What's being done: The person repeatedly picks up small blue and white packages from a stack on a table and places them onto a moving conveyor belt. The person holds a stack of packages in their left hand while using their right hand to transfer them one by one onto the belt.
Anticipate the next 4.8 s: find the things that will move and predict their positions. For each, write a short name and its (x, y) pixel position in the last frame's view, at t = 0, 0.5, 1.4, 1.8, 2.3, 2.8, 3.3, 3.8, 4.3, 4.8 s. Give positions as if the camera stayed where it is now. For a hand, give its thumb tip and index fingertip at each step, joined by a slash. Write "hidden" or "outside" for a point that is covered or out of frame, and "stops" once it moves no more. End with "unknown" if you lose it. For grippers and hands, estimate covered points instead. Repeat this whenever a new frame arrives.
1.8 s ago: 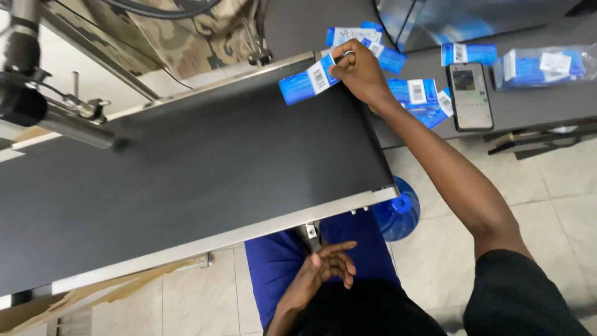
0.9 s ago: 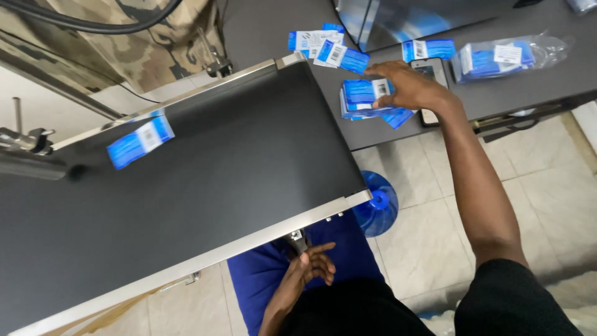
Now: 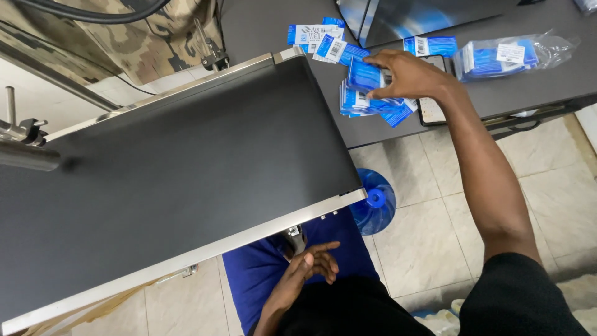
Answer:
stack of blue and white packages: (371, 77) (323, 226) (309, 315) (306, 280) (281, 280) (267, 275) (265, 258) (268, 268) (263, 263) (282, 260)
blue and white package: hidden hidden hidden (309, 271) (271, 97) (219, 92) (219, 92) (219, 92) (219, 92) hidden
blue and white package: hidden hidden hidden hidden hidden hidden (274, 249) (277, 96) (229, 91) (229, 91)
left hand: (311, 255)/(339, 245) (276, 244)/(341, 236) (287, 296)/(346, 313) (276, 275)/(333, 274) (263, 271)/(306, 263) (248, 267)/(295, 254) (253, 245)/(296, 235) (254, 254)/(299, 253) (249, 252)/(292, 247) (264, 248)/(305, 241)
right hand: (370, 99)/(365, 58) (349, 230)/(313, 199) (316, 307)/(289, 274) (307, 236)/(305, 231) (284, 76)/(284, 72) (264, 77)/(270, 72) (272, 216)/(265, 204) (289, 79)/(291, 71) (273, 100)/(273, 89) (281, 210)/(284, 207)

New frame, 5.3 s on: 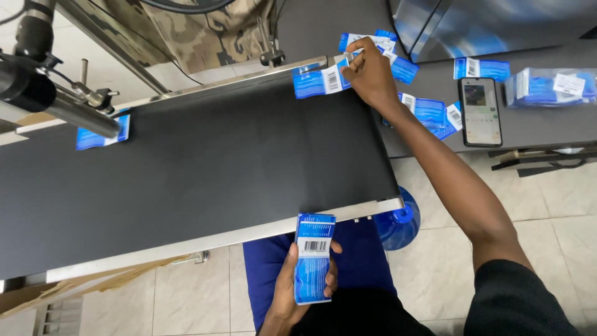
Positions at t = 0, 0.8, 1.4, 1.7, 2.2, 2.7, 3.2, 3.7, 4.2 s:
stack of blue and white packages: (313, 259) (319, 252) (314, 248) (312, 251) (307, 252) (316, 252) (305, 258) (299, 254) (310, 255)
blue and white package: (324, 81) (181, 111) (181, 111) (181, 111) hidden hidden hidden hidden hidden
blue and white package: hidden hidden (322, 186) (325, 108) (289, 85) (289, 85) (289, 85) (289, 85) hidden
blue and white package: hidden hidden hidden hidden hidden (319, 241) (320, 128) (282, 85) (282, 85)
left hand: (295, 245)/(337, 249) (299, 238)/(335, 234) (293, 241)/(327, 230) (289, 245)/(325, 236) (284, 245)/(321, 233) (297, 242)/(337, 245) (285, 247)/(319, 238) (279, 245)/(313, 235) (291, 241)/(330, 240)
right hand: (343, 69)/(349, 53) (320, 209)/(321, 208) (322, 163)/(320, 163) (341, 86)/(340, 82) (335, 77)/(338, 69) (317, 214)/(315, 207) (331, 115)/(331, 102) (322, 87)/(329, 71) (311, 218)/(309, 209)

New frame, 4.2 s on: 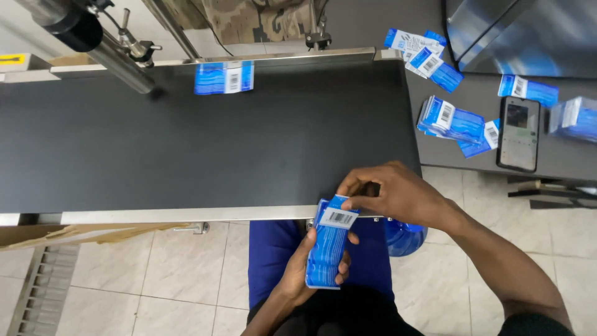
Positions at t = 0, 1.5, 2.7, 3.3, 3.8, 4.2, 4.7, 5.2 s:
stack of blue and white packages: (328, 245) (328, 250) (328, 244) (240, 267) (171, 277) (169, 284) (204, 285) (248, 275)
blue and white package: (332, 236) (220, 76) (220, 76) hidden hidden hidden hidden hidden
blue and white package: hidden hidden (258, 71) (258, 71) (7, 95) outside (151, 155) (124, 183)
left hand: (313, 228)/(350, 234) (313, 232)/(354, 244) (313, 229)/(352, 238) (220, 257)/(266, 252) (153, 278)/(192, 258) (148, 284)/(186, 264) (183, 278)/(227, 265) (227, 266)/(271, 260)
right hand: (340, 208)/(338, 199) (341, 208)/(340, 208) (339, 212)/(333, 199) (114, 166)/(111, 172) (13, 106)/(13, 113) outside (194, 136)/(178, 142) (191, 144)/(185, 134)

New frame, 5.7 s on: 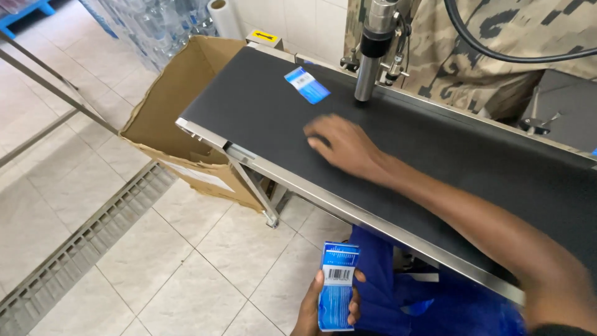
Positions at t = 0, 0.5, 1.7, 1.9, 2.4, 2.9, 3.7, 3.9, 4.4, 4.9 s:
stack of blue and white packages: (338, 286) (460, 324) (516, 322) (530, 333) (524, 330) (516, 319) (517, 327) (525, 332) (512, 330) (504, 322)
blue and white package: hidden (488, 322) outside outside outside outside hidden hidden hidden hidden
blue and white package: hidden hidden hidden (532, 325) (582, 237) (576, 173) stops
blue and white package: hidden hidden hidden hidden hidden hidden (529, 323) (544, 327) outside (571, 164)
left hand: (324, 268)/(361, 276) (452, 299)/(493, 324) (509, 298)/(538, 330) (526, 307)/outside (519, 306)/outside (508, 295)/(536, 319) (515, 305)/(538, 331) (521, 308)/outside (505, 305)/(529, 331) (497, 298)/(522, 320)
right hand: (311, 142)/(308, 135) (485, 284)/(479, 278) (592, 286)/(580, 269) (590, 306)/(573, 298) outside outside (576, 312)/(578, 310) outside outside outside

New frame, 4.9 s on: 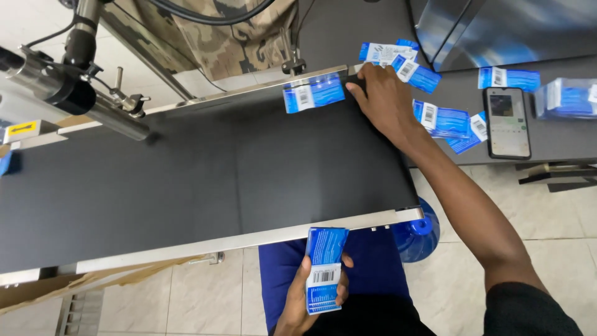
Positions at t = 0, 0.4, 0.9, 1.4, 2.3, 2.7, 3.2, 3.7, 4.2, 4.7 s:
blue and white package: hidden (330, 259) (335, 242) (343, 89) (217, 115) (217, 115) (217, 115) hidden hidden hidden
blue and white package: hidden hidden hidden hidden (333, 267) (333, 266) (340, 115) (315, 97) stops
blue and white package: hidden hidden hidden hidden hidden hidden hidden hidden (322, 259) (320, 235)
right hand: (350, 88)/(361, 85) (332, 242)/(329, 232) (343, 216)/(349, 214) (362, 82)/(368, 70) (339, 231)/(334, 229) (340, 236)/(344, 235) (358, 101)/(363, 96) (350, 99)/(360, 101) (330, 230)/(332, 230) (343, 204)/(346, 203)

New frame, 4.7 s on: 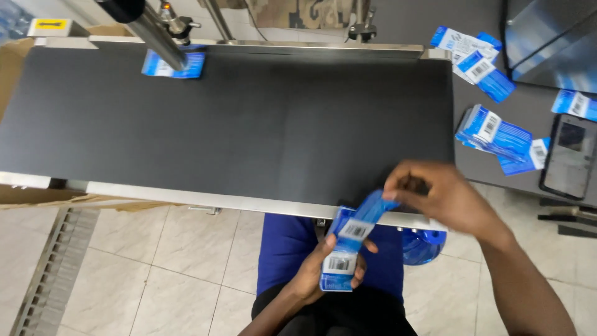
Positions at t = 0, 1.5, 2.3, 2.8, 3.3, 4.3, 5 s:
blue and white package: (362, 221) (264, 60) (264, 60) hidden hidden hidden hidden
blue and white package: hidden (359, 240) (390, 72) (293, 66) (293, 66) hidden hidden
blue and white package: hidden hidden hidden (354, 246) (378, 157) (299, 63) (299, 63)
blue and white package: hidden hidden hidden hidden hidden (351, 248) (378, 181)
left hand: (335, 236)/(369, 236) (340, 236)/(374, 245) (323, 233)/(362, 245) (338, 233)/(373, 242) (329, 234)/(366, 243) (336, 235)/(370, 244) (336, 239)/(373, 251)
right hand: (384, 194)/(387, 194) (379, 217)/(382, 216) (431, 72)/(445, 57) (361, 220)/(360, 210) (406, 136)/(406, 136) (360, 223)/(358, 205) (406, 162)/(404, 153)

